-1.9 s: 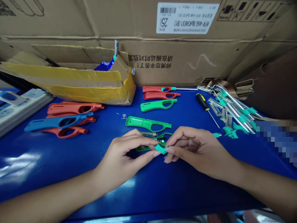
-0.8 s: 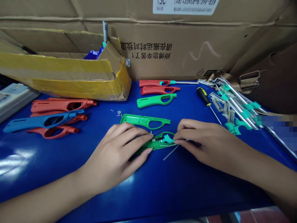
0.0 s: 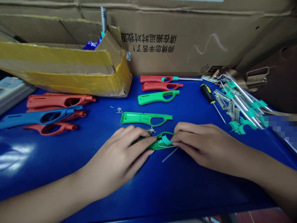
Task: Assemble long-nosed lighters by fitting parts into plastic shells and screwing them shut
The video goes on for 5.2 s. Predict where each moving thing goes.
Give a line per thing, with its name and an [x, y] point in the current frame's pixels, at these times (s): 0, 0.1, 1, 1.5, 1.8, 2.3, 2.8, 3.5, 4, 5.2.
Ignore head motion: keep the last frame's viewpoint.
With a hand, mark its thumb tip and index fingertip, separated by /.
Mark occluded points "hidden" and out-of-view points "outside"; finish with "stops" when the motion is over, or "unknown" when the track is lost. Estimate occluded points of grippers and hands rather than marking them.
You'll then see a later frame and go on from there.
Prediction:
green lighter shell half: [156, 146] [156, 146] [154, 148] [154, 149] [154, 148] [153, 148] [156, 143] [154, 142] [154, 138] [159, 140]
left hand: [148, 151]/[159, 141] [149, 152]/[160, 142] [151, 151]/[160, 142] [151, 151]/[160, 142] [151, 151]/[160, 143] [151, 150]/[159, 141] [148, 153]/[164, 140] [143, 151]/[163, 139] [141, 149]/[162, 138] [147, 153]/[163, 146]
right hand: [176, 142]/[173, 145] [176, 142]/[173, 146] [175, 146]/[174, 148] [176, 146]/[174, 148] [177, 146]/[178, 150] [178, 146]/[178, 152] [183, 147]/[171, 149] [170, 144]/[173, 147] [175, 149]/[171, 150] [177, 144]/[172, 145]

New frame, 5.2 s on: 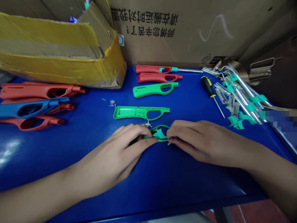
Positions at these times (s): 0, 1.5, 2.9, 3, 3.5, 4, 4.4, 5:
green lighter shell half: [155, 135] [153, 130] [152, 136] [148, 137] [147, 138] [146, 141] [147, 144] [154, 141]
clear gas tank with valve: [145, 125] [145, 125] [145, 125] [141, 126] [138, 127] [138, 128] [138, 130] [149, 135]
left hand: [142, 150]/[159, 142] [138, 150]/[160, 143] [140, 147]/[154, 139] [135, 136]/[142, 128] [135, 129]/[136, 126] [136, 133]/[136, 129] [135, 134]/[136, 131] [149, 146]/[153, 137]
right hand: [174, 140]/[168, 141] [172, 133]/[169, 136] [173, 140]/[167, 142] [173, 140]/[167, 142] [174, 143]/[168, 143] [174, 144]/[169, 145] [173, 143]/[171, 145] [172, 142]/[170, 146]

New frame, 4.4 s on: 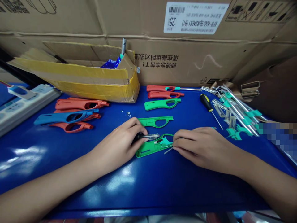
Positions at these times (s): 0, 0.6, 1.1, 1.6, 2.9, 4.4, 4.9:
clear gas tank with valve: [148, 136] [158, 139] [155, 141] [154, 139] [154, 140] [151, 134] [153, 135]
metal nozzle tube with teal tip and clear hose: hidden [205, 134] [194, 140] [193, 139] [201, 139] [196, 140] [196, 140]
left hand: [147, 138]/[147, 136] [159, 146]/[161, 140] [155, 145]/[163, 138] [155, 143]/[163, 134] [156, 142]/[163, 136] [155, 135]/[159, 134] [154, 136]/[158, 139]
right hand: [177, 146]/[176, 149] [176, 146]/[175, 150] [175, 141]/[171, 144] [172, 140]/[171, 143] [168, 137]/[167, 141] [171, 135]/[169, 139] [171, 136]/[169, 137]

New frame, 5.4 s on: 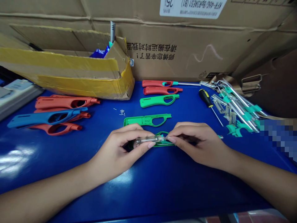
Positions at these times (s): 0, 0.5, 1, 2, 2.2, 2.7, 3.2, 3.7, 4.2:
clear gas tank with valve: [148, 140] [148, 140] [148, 141] [149, 143] [149, 143] [149, 143] [149, 144] [150, 145] [150, 147]
left hand: [153, 142]/[157, 139] [153, 142]/[158, 141] [153, 143]/[157, 143] [153, 144]/[157, 146] [153, 145]/[157, 146] [153, 145]/[157, 147] [153, 146]/[157, 148] [153, 147]/[159, 148] [154, 149]/[160, 149]
right hand: [170, 139]/[167, 143] [170, 139]/[167, 143] [170, 141]/[168, 145] [171, 144]/[166, 147] [170, 144]/[165, 147] [171, 143]/[164, 147] [171, 144]/[164, 149] [171, 147]/[166, 151] [172, 149]/[166, 151]

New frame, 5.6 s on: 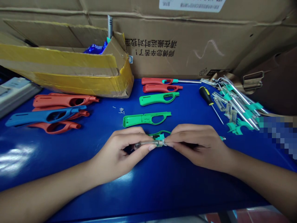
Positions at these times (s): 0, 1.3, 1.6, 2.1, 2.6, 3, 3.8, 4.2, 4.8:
green lighter shell half: [156, 137] [156, 137] [156, 143] [156, 142] [156, 142] [155, 142] [154, 136] [156, 135] [156, 134]
teal plastic trigger: [161, 137] [161, 137] [163, 137] [164, 138] [164, 138] [164, 138] [164, 130] stops
clear gas tank with valve: [149, 144] [150, 143] [146, 139] [145, 140] [145, 141] [145, 141] [146, 136] [147, 135] [149, 135]
metal nozzle tube with teal tip and clear hose: [199, 141] [199, 141] [199, 140] [199, 139] [199, 139] [199, 139] [199, 127] stops
left hand: [153, 146]/[158, 147] [152, 146]/[159, 142] [149, 144]/[157, 136] [147, 143]/[153, 140] [146, 143]/[152, 139] [146, 143]/[152, 140] [144, 141]/[149, 136] [144, 142]/[148, 137] [140, 144]/[147, 138]
right hand: [171, 143]/[164, 149] [169, 144]/[161, 141] [168, 144]/[159, 132] [170, 144]/[161, 135] [171, 144]/[162, 135] [171, 145]/[160, 134] [171, 150]/[158, 137] [173, 143]/[160, 132] [179, 133]/[169, 131]

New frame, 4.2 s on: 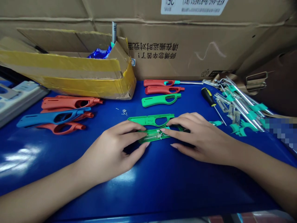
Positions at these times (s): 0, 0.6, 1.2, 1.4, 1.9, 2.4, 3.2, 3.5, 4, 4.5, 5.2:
green lighter shell half: [159, 136] [159, 135] [159, 135] [159, 136] [159, 137] [159, 137] [159, 139] [158, 140] stops
teal plastic trigger: [167, 130] [168, 131] [165, 133] [165, 134] [164, 135] [164, 135] [163, 137] [162, 137] [162, 139] stops
metal nozzle tube with teal tip and clear hose: [200, 127] [200, 129] [200, 133] [198, 134] [195, 138] hidden hidden hidden hidden hidden hidden
left hand: [147, 143]/[151, 138] [143, 145]/[150, 139] [148, 148]/[162, 139] [144, 149]/[163, 140] [140, 150]/[163, 141] [141, 150]/[163, 141] [143, 148]/[162, 142] [154, 147]/[160, 142] [157, 145]/[160, 144] [155, 148]/[161, 147] [154, 150]/[160, 146]
right hand: [175, 144]/[162, 133] [181, 134]/[171, 132] [177, 136]/[171, 136] [178, 138]/[172, 138] [184, 137]/[177, 140] [185, 138]/[182, 144] [180, 145]/[175, 147] [177, 145]/[170, 143] [173, 146]/[168, 146] [173, 146]/[169, 146] [177, 151]/[170, 151]

